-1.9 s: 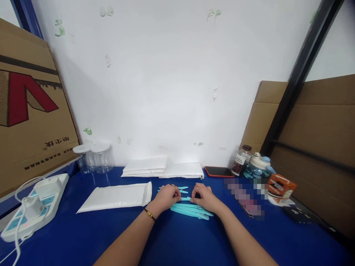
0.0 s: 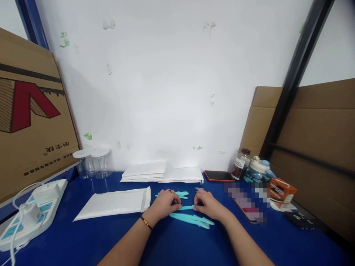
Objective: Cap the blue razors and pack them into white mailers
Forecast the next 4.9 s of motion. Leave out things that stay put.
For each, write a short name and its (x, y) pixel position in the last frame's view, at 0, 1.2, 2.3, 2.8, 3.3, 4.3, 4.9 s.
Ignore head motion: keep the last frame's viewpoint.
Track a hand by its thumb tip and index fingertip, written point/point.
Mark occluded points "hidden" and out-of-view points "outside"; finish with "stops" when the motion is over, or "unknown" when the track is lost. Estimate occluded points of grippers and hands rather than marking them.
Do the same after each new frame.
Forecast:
blue razor: hidden (184, 244) (184, 244) (184, 244) (184, 244) (178, 203) (179, 204)
blue razor: hidden hidden (187, 226) (187, 217) (176, 196) hidden hidden
left hand: (181, 207)/(179, 205) (178, 198)/(177, 204) (171, 193)/(170, 193) (184, 217)/(182, 217) (174, 202)/(173, 197) (176, 197)/(175, 201) (176, 203)/(177, 207)
right hand: (195, 209)/(196, 207) (200, 204)/(202, 204) (204, 196)/(205, 195) (199, 222)/(199, 219) (204, 196)/(205, 197) (206, 196)/(203, 194) (198, 205)/(195, 208)

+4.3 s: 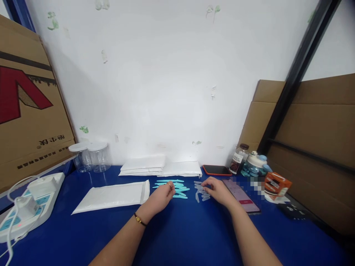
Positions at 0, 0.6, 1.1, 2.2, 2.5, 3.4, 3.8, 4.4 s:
blue razor: (176, 196) (177, 197) (180, 202) (180, 209) stops
blue razor: hidden hidden hidden hidden hidden (174, 194) (175, 193) (181, 196)
clear razor cap: hidden (194, 199) (189, 201) (191, 208) stops
clear razor cap: hidden hidden hidden hidden hidden hidden (198, 193) (189, 197)
left hand: (174, 190)/(174, 194) (174, 196)/(175, 199) (177, 201)/(178, 203) (172, 199)/(172, 200) (177, 202)/(176, 202) (172, 193)/(173, 191) (174, 188)/(174, 192) (180, 195)/(179, 199)
right hand: (204, 189)/(201, 187) (196, 197)/(193, 200) (194, 200)/(191, 203) (199, 198)/(199, 201) (194, 200)/(193, 203) (203, 198)/(202, 197) (200, 195)/(200, 195) (192, 198)/(191, 197)

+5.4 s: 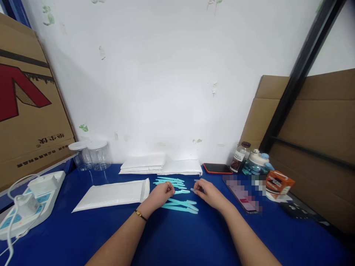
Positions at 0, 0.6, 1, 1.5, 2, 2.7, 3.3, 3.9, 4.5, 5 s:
blue razor: (178, 192) (181, 199) hidden hidden hidden hidden hidden hidden hidden hidden
blue razor: hidden hidden hidden (174, 185) (180, 193) (178, 195) (178, 195) hidden hidden hidden
blue razor: hidden hidden hidden hidden hidden (169, 185) (174, 190) (177, 194) (179, 194) (180, 196)
clear razor cap: (194, 191) (188, 198) hidden hidden hidden hidden hidden hidden hidden hidden
clear razor cap: hidden hidden hidden hidden hidden (207, 187) (206, 194) (197, 192) (190, 193) (189, 196)
left hand: (174, 191)/(172, 194) (178, 195)/(177, 197) (172, 189)/(175, 185) (173, 190)/(174, 186) (177, 190)/(176, 194) (168, 188)/(166, 186) (167, 191)/(169, 193) (172, 194)/(171, 195) (174, 195)/(174, 196) (177, 196)/(176, 197)
right hand: (196, 191)/(196, 191) (192, 198)/(191, 197) (204, 189)/(201, 189) (202, 191)/(199, 193) (194, 193)/(192, 194) (210, 185)/(207, 184) (209, 196)/(207, 194) (199, 194)/(196, 193) (194, 194)/(191, 195) (195, 196)/(192, 198)

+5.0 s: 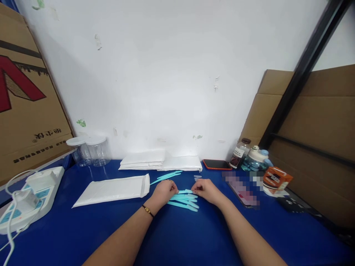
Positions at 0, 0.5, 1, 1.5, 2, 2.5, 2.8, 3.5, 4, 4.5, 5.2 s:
blue razor: hidden (165, 179) (176, 178) (179, 182) (179, 181) (179, 182) (179, 182) hidden hidden hidden hidden
blue razor: hidden hidden hidden hidden hidden hidden hidden (169, 178) (173, 185) (179, 186) hidden
blue razor: hidden hidden hidden hidden hidden hidden hidden (173, 174) (173, 174) (173, 174) (179, 180)
clear razor cap: hidden (198, 182) (199, 173) (197, 176) (197, 176) (196, 177) (193, 180) hidden hidden hidden hidden
clear razor cap: hidden hidden hidden hidden hidden hidden hidden (197, 178) (192, 185) hidden hidden
left hand: (178, 192)/(177, 193) (156, 183)/(154, 183) (166, 179)/(166, 183) (167, 182)/(168, 185) (168, 182)/(168, 185) (168, 182)/(168, 186) (168, 183)/(169, 187) (164, 182)/(165, 179) (165, 184)/(166, 185) (171, 183)/(172, 181) (175, 186)/(178, 181)
right hand: (195, 191)/(192, 193) (201, 184)/(200, 185) (201, 175)/(198, 175) (198, 176)/(197, 176) (198, 176)/(197, 176) (200, 175)/(198, 176) (196, 178)/(195, 178) (202, 180)/(198, 178) (195, 186)/(194, 186) (196, 182)/(194, 180) (198, 181)/(192, 181)

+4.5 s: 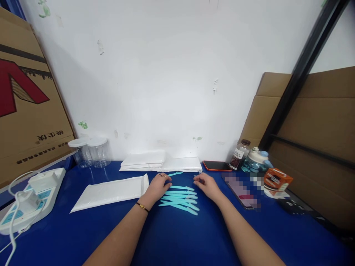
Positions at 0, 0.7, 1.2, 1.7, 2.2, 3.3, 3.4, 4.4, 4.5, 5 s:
white bubble mailer: (112, 192) (112, 192) (112, 192) (112, 192) (112, 192) (112, 192) (112, 192) (162, 183) (164, 183) (173, 192)
blue razor: (173, 174) (179, 180) (180, 187) (182, 186) hidden hidden hidden hidden hidden hidden
clear razor cap: (196, 178) (192, 180) (193, 184) (194, 188) hidden hidden hidden hidden hidden hidden
bunch of blue razors: hidden hidden hidden hidden (184, 199) (204, 202) (215, 202) (222, 166) (224, 164) (204, 161)
left hand: (170, 184)/(171, 182) (175, 187)/(178, 181) (179, 193)/(181, 185) (180, 197)/(181, 187) (181, 207)/(181, 183) (199, 229)/(197, 197) (184, 227)/(175, 186) (165, 197)/(160, 176) (169, 197)/(163, 177) (183, 203)/(174, 180)
right hand: (196, 182)/(194, 181) (197, 181)/(192, 182) (199, 186)/(193, 186) (196, 191)/(195, 186) (192, 187)/(190, 185) (191, 199)/(187, 195) (200, 198)/(197, 193) (221, 153)/(205, 158) (222, 149)/(206, 154) (197, 148)/(183, 151)

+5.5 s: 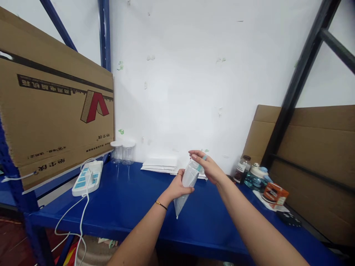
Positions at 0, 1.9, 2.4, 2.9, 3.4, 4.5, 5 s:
white bubble mailer: (187, 183) (197, 199) (198, 201) (197, 201) (197, 203) (203, 161) (192, 168)
right hand: (193, 156)/(189, 153) (207, 223)/(205, 224) (207, 223)/(205, 226) (205, 229)/(201, 230) (206, 220)/(204, 220) (220, 161)/(218, 161) (200, 165)/(203, 163)

